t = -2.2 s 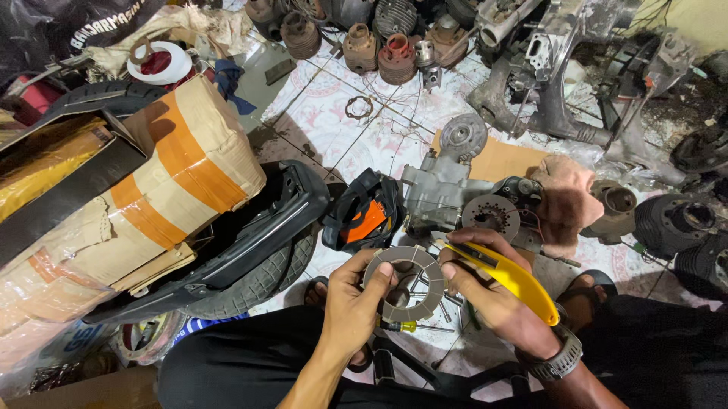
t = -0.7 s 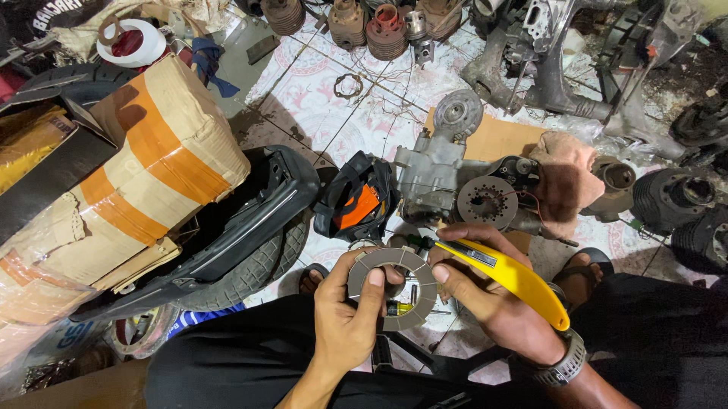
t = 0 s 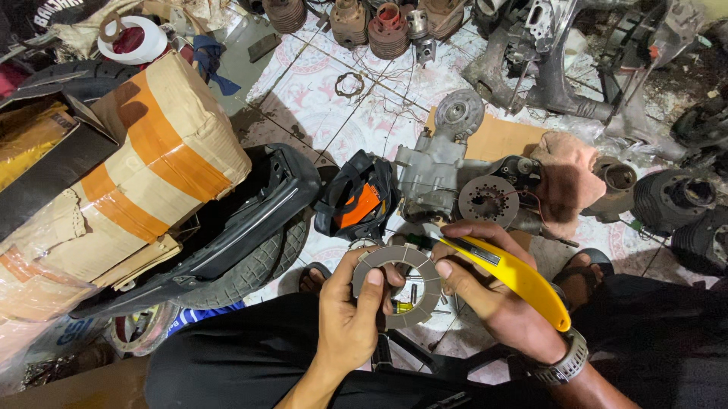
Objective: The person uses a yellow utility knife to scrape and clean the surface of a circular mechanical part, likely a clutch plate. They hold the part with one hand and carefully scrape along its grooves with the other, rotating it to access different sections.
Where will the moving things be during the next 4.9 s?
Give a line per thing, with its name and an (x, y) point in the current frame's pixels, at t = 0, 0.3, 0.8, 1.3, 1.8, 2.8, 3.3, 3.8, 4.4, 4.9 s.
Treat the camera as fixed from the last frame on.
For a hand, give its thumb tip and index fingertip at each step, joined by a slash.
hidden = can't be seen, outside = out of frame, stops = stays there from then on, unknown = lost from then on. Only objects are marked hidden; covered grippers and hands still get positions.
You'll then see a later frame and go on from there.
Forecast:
yellow utility knife: (512, 274) (515, 277) (507, 332) (458, 342) (437, 343) (425, 338) (431, 339) (435, 338) stops
left hand: (375, 270)/(391, 262) (370, 269)/(380, 281) (361, 275)/(374, 288) (353, 284)/(366, 292) (349, 287)/(364, 286) (355, 289)/(365, 292) (351, 287)/(366, 293) (351, 287)/(366, 294) (347, 284)/(367, 295) (354, 291)/(371, 294)
right hand: (439, 265)/(447, 237) (442, 263)/(450, 234) (492, 319)/(467, 273) (409, 310)/(419, 286) (398, 317)/(408, 293) (391, 312)/(399, 291) (394, 310)/(408, 294) (395, 305)/(410, 292) (397, 302)/(412, 291) (402, 304)/(418, 295)

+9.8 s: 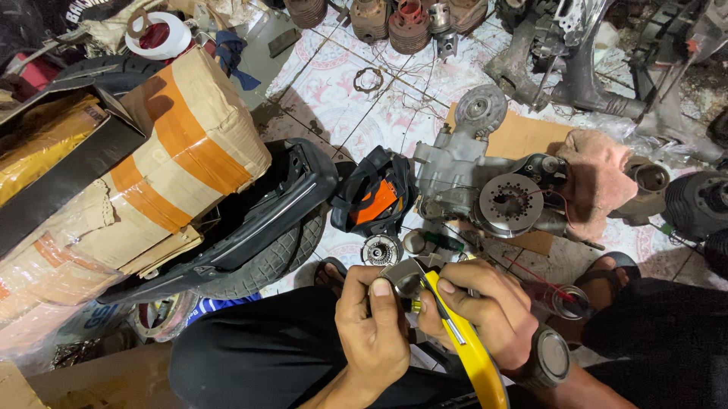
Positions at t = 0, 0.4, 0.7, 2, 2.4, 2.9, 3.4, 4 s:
yellow utility knife: (468, 340) (474, 343) (476, 345) (492, 347) (499, 346) (495, 342) stops
right hand: (424, 300)/(448, 296) (432, 298)/(455, 302) (434, 302)/(456, 305) (438, 301)/(469, 308) (442, 301)/(468, 299) (438, 298)/(463, 293) (437, 295)/(466, 302) (438, 296)/(467, 301)

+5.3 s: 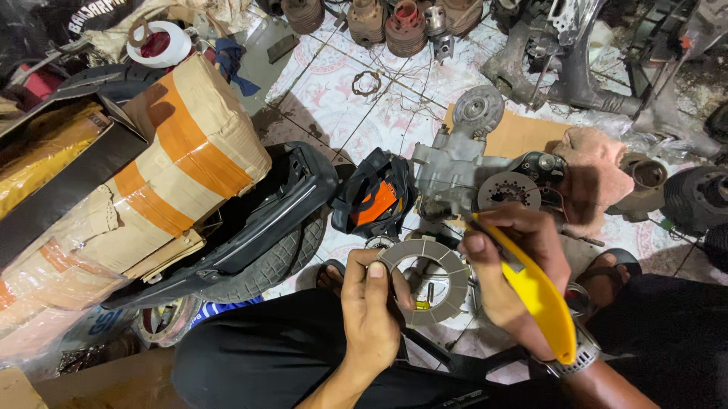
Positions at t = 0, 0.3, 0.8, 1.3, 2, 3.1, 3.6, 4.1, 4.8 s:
ring-shaped clutch plate: (422, 282) (419, 281) (416, 270) (432, 253) (453, 264) (410, 239) (409, 243) (401, 244) (385, 246)
yellow utility knife: (529, 282) (523, 304) (531, 307) (523, 277) (584, 273) (522, 332) (522, 335) (517, 333) (503, 331)
left hand: (375, 266)/(391, 272) (381, 268)/(391, 271) (370, 263)/(378, 261) (394, 274)/(392, 270) (417, 276)/(410, 274) (391, 273)/(375, 263) (391, 273)/(380, 252) (386, 280)/(378, 256) (378, 281)/(371, 277)
right hand: (478, 235)/(490, 223) (464, 269)/(485, 251) (494, 258)/(496, 237) (470, 236)/(474, 219) (542, 217)/(537, 182) (445, 293)/(453, 276) (445, 302)/(452, 281) (440, 304)/(447, 284) (431, 305)/(439, 281)

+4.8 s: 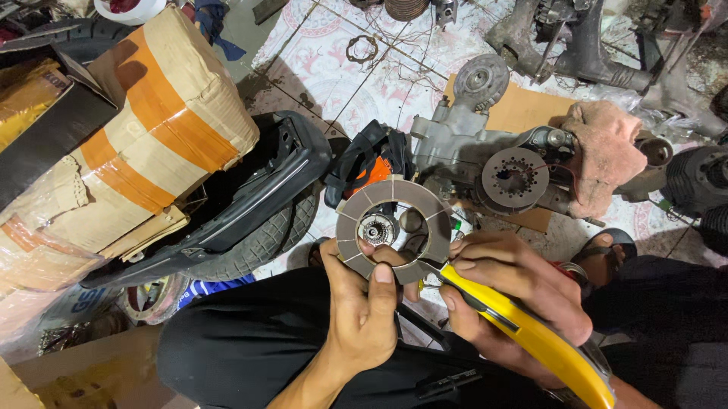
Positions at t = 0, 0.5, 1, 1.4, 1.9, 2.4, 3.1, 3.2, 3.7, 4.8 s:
yellow utility knife: (531, 329) (517, 331) (510, 330) (496, 334) (490, 339) (499, 341) (506, 341) (507, 342) (511, 341) (517, 339)
left hand: (386, 270)/(376, 264) (381, 268)/(372, 262) (379, 272)/(366, 247) (377, 271)/(369, 252) (381, 270)/(371, 257) (379, 272)/(370, 260) (384, 274)/(371, 253) (383, 274)/(371, 257) (382, 271)/(371, 253) (388, 274)/(375, 258)
right hand: (446, 298)/(457, 272) (437, 299)/(444, 277) (439, 298)/(445, 278) (430, 292)/(442, 277) (424, 296)/(436, 282) (428, 300)/(439, 282) (434, 302)/(442, 281) (433, 298)/(444, 282) (436, 299)/(445, 278) (436, 304)/(446, 281)

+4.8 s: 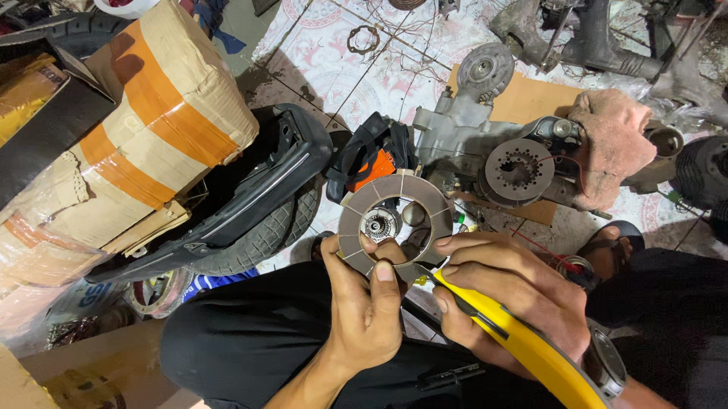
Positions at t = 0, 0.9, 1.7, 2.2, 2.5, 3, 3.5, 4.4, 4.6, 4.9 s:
right hand: (435, 299)/(445, 276) (434, 298)/(443, 275) (436, 297)/(445, 281) (441, 299)/(450, 289) (439, 309)/(452, 280) (435, 298)/(444, 278) (436, 285)/(444, 273) (436, 289)/(448, 276) stops

